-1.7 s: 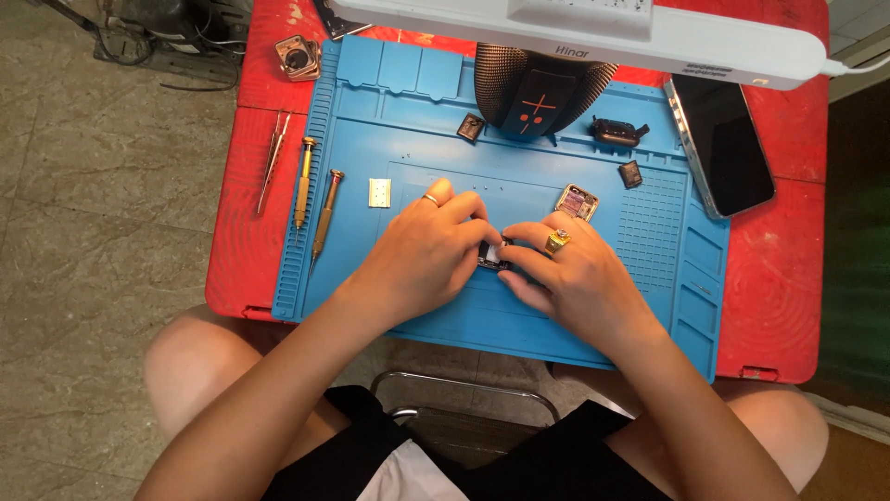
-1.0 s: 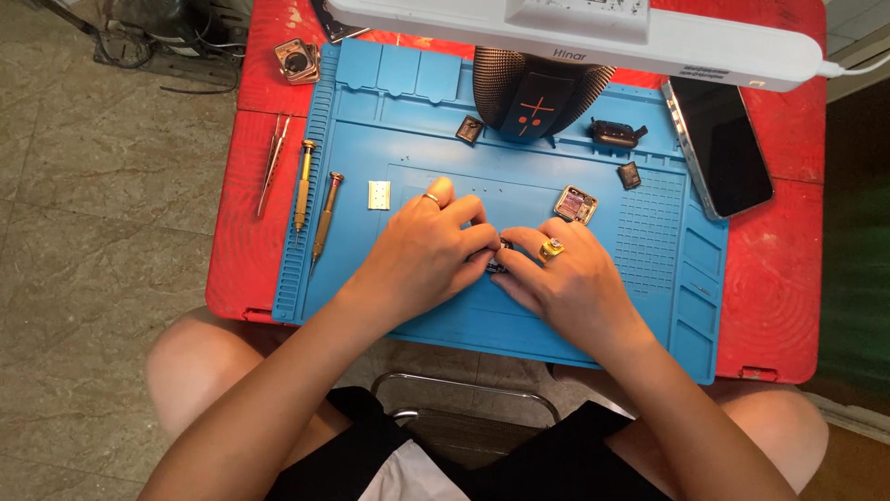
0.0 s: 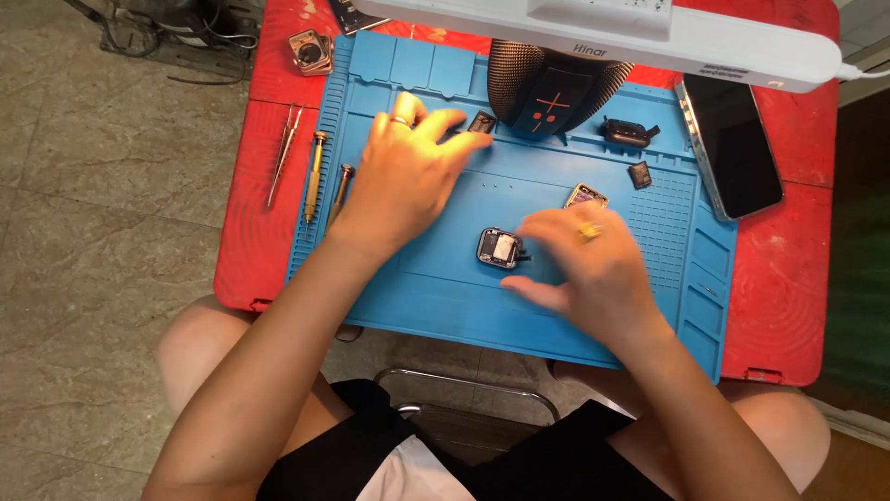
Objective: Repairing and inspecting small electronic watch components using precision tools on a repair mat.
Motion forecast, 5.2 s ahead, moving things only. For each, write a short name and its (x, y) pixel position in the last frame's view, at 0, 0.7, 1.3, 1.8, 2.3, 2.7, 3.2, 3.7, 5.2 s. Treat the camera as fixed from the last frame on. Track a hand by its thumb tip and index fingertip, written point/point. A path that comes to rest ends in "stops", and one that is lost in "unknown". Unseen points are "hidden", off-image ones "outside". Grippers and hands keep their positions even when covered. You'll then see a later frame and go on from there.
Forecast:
open watch body with flex cable: (499, 248) (499, 248) (499, 248) (499, 248) (499, 248) (496, 249) (492, 251) (488, 248) (519, 246)
square black watch battery: (483, 124) (460, 161) stops
narrow black watch battery: (640, 175) (638, 172) (541, 233) (515, 193) (493, 159) stops
small silver and purple circuit board: (390, 187) (390, 187) (390, 187) (390, 187) (390, 187) (391, 190) (389, 196) (381, 197) (514, 245)
left hand: (462, 151)/(484, 141) (420, 160)/(460, 165) (537, 242)/(552, 224) (485, 155)/(484, 162) (364, 146)/(367, 138) (382, 193)/(373, 192) (385, 205)/(375, 197) (385, 205)/(377, 190) (498, 237)/(480, 245)
right hand: (501, 281)/(524, 231) (630, 189)/(629, 181) (544, 236)/(563, 242) (554, 225)/(540, 213) (515, 264)/(519, 225) (508, 258)/(503, 224) (509, 262)/(513, 247) (507, 261)/(523, 254) (511, 258)/(530, 248)

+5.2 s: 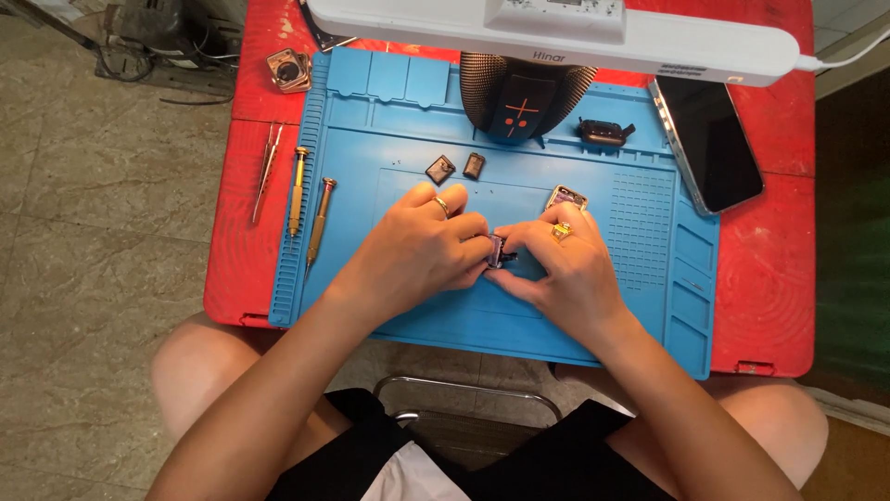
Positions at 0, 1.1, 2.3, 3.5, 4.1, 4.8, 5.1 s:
open watch body with flex cable: (495, 252) (485, 252) (464, 252) (485, 254) (480, 251) (489, 259) (489, 259)
small silver and purple circuit board: (494, 250) (489, 248) (469, 248) (488, 246) stops
gold precision screwdriver: (296, 191) (296, 191) hidden (296, 129) (330, 118) (437, 184) (476, 217)
left hand: (481, 243)/(463, 252) (472, 258)/(462, 263) (330, 142)/(352, 139) (300, 143)/(286, 165) (354, 129)/(321, 94) (462, 200)/(418, 125) (494, 235)/(463, 179)
right hand: (496, 262)/(513, 252) (500, 258)/(503, 261) (486, 280)/(480, 239) (493, 266)/(502, 252) (491, 270)/(504, 248) (494, 255)/(504, 233) (499, 249)/(511, 240)

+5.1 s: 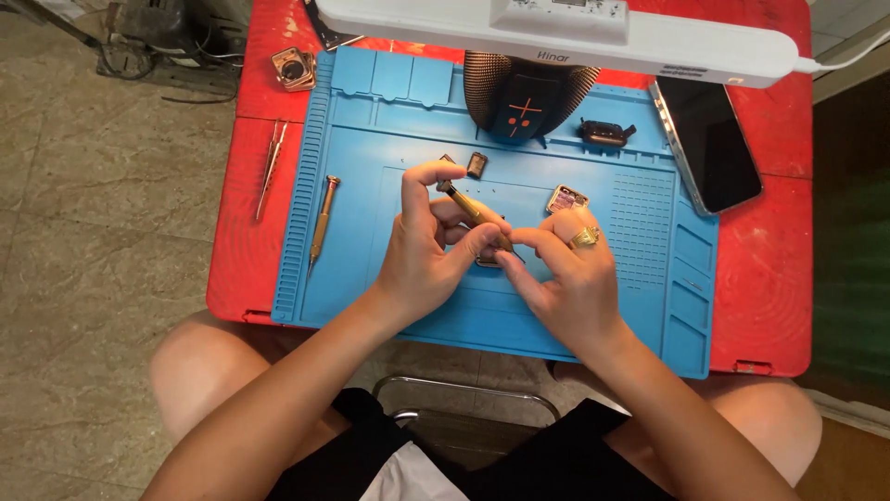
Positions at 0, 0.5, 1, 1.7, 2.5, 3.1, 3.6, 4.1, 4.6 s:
gold precision screwdriver: (478, 214) (469, 214) (481, 233) (491, 233) (487, 233) (493, 236) (482, 220) (430, 182) (459, 209)
left hand: (496, 232)/(466, 176) (482, 219)/(451, 183) (498, 243)/(481, 215) (510, 242)/(488, 212) (504, 245)/(485, 215) (511, 244)/(493, 215) (492, 226)/(466, 190) (434, 174)/(397, 141) (467, 205)/(436, 169)
right hand: (500, 246)/(512, 238) (505, 245)/(515, 233) (518, 240)/(516, 250) (533, 242)/(534, 248) (528, 236)/(528, 249) (537, 238)/(538, 258) (573, 233)/(573, 253) (517, 336)/(564, 331) (520, 242)/(521, 226)

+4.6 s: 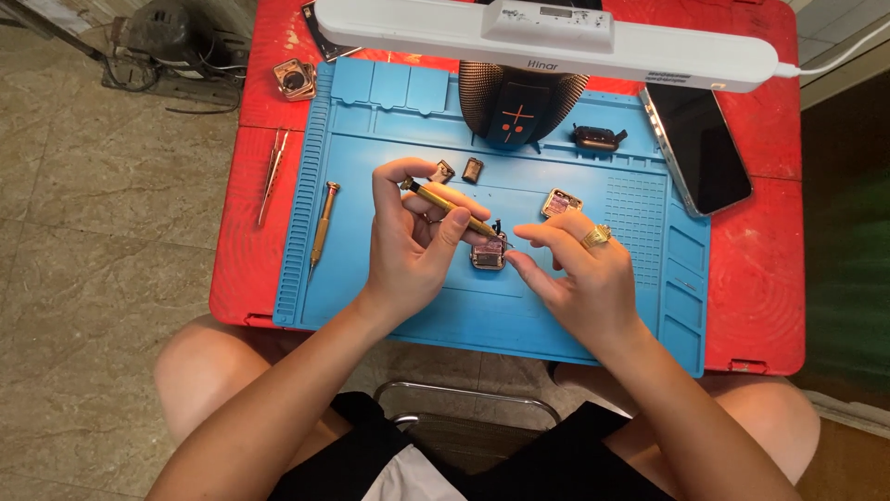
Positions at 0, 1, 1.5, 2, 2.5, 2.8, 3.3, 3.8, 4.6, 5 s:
gold precision screwdriver: (456, 213) (465, 221) (349, 139) (253, 135) (270, 91) hidden hidden hidden hidden hidden
shiny gold watch case: (292, 78) (292, 78) (292, 78) (293, 81) (305, 91) (379, 189) (457, 184) (515, 184) stops
rose gold watch case: (302, 89) (302, 89) (303, 90) (304, 90) (314, 100) (388, 198) hidden hidden (380, 188) (480, 193)
gold watch body with purple board: (560, 205) (560, 205) (560, 205) (560, 205) (560, 205) (560, 205) (561, 212) (562, 211) (561, 211) (570, 220)
left hand: (464, 209)/(434, 174) (473, 223)/(452, 185) (351, 126)/(351, 95) (300, 108)/(287, 63) (314, 113)/(293, 84) (376, 215)/(369, 181) (447, 209)/(462, 167) (452, 198)/(468, 173) (367, 180)/(359, 177) (468, 184)/(466, 180)
right hand: (517, 245)/(518, 229) (516, 246)/(517, 252) (511, 254)/(526, 227) (546, 234)/(540, 218) (556, 229)/(548, 212) (550, 227)/(541, 220) (583, 222)/(559, 212) (549, 228)/(574, 194) (554, 221)/(567, 200) (558, 224)/(577, 194)

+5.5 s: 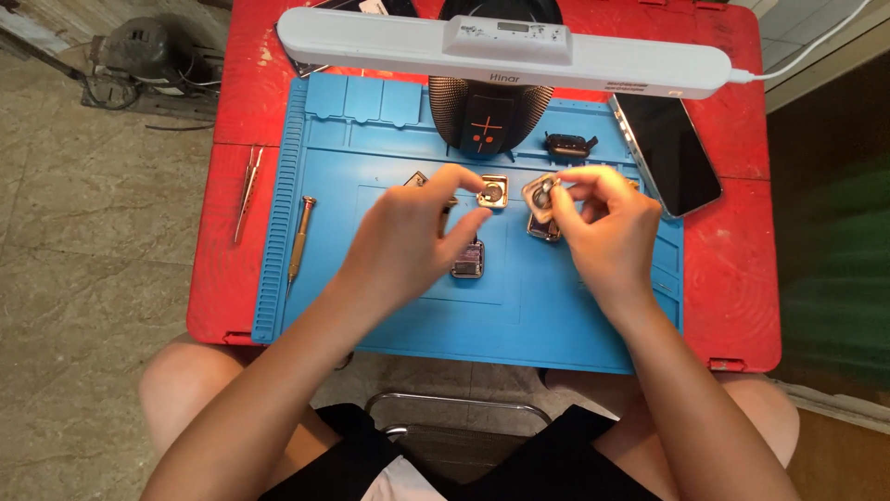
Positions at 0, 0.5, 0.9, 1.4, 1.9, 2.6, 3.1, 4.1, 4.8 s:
gold precision screwdriver: (445, 218) (396, 210) (374, 195) (385, 221) (388, 207) (372, 198) (410, 203) (432, 222) (445, 221)
rose gold watch case: (542, 195) (538, 187) (538, 187) (529, 200) (529, 198) (527, 207) (519, 209) stops
gold watch body with purple board: (544, 228) (544, 228) (514, 247) (516, 247) (511, 246) (493, 265) (493, 265) (493, 265) hidden
left hand: (475, 218)/(477, 197) (425, 203)/(435, 192) (401, 186)/(408, 181) (396, 170)/(403, 166) (395, 185)/(389, 157) (378, 172)/(373, 137) (421, 201)/(427, 178) (440, 228)/(429, 216) (452, 226)/(441, 215)
right hand: (561, 192)/(557, 177) (530, 229)/(568, 198) (521, 263)/(528, 244) (530, 215)/(534, 203) (519, 262)/(516, 233) (527, 225)/(532, 192) (472, 274)/(481, 228) (458, 277)/(467, 250) (461, 276)/(467, 256)

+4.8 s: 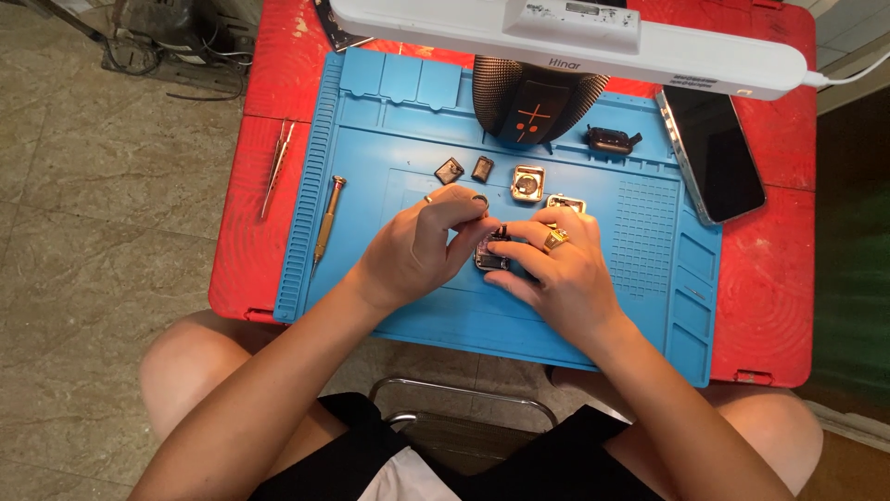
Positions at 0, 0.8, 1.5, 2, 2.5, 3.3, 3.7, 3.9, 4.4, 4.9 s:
left hand: (488, 218)/(481, 206) (494, 220)/(503, 206) (493, 224)/(510, 197) (496, 225)/(500, 202) (500, 226)/(505, 198) (493, 224)/(504, 199) (494, 229)/(511, 203) (492, 225)/(503, 198) stops

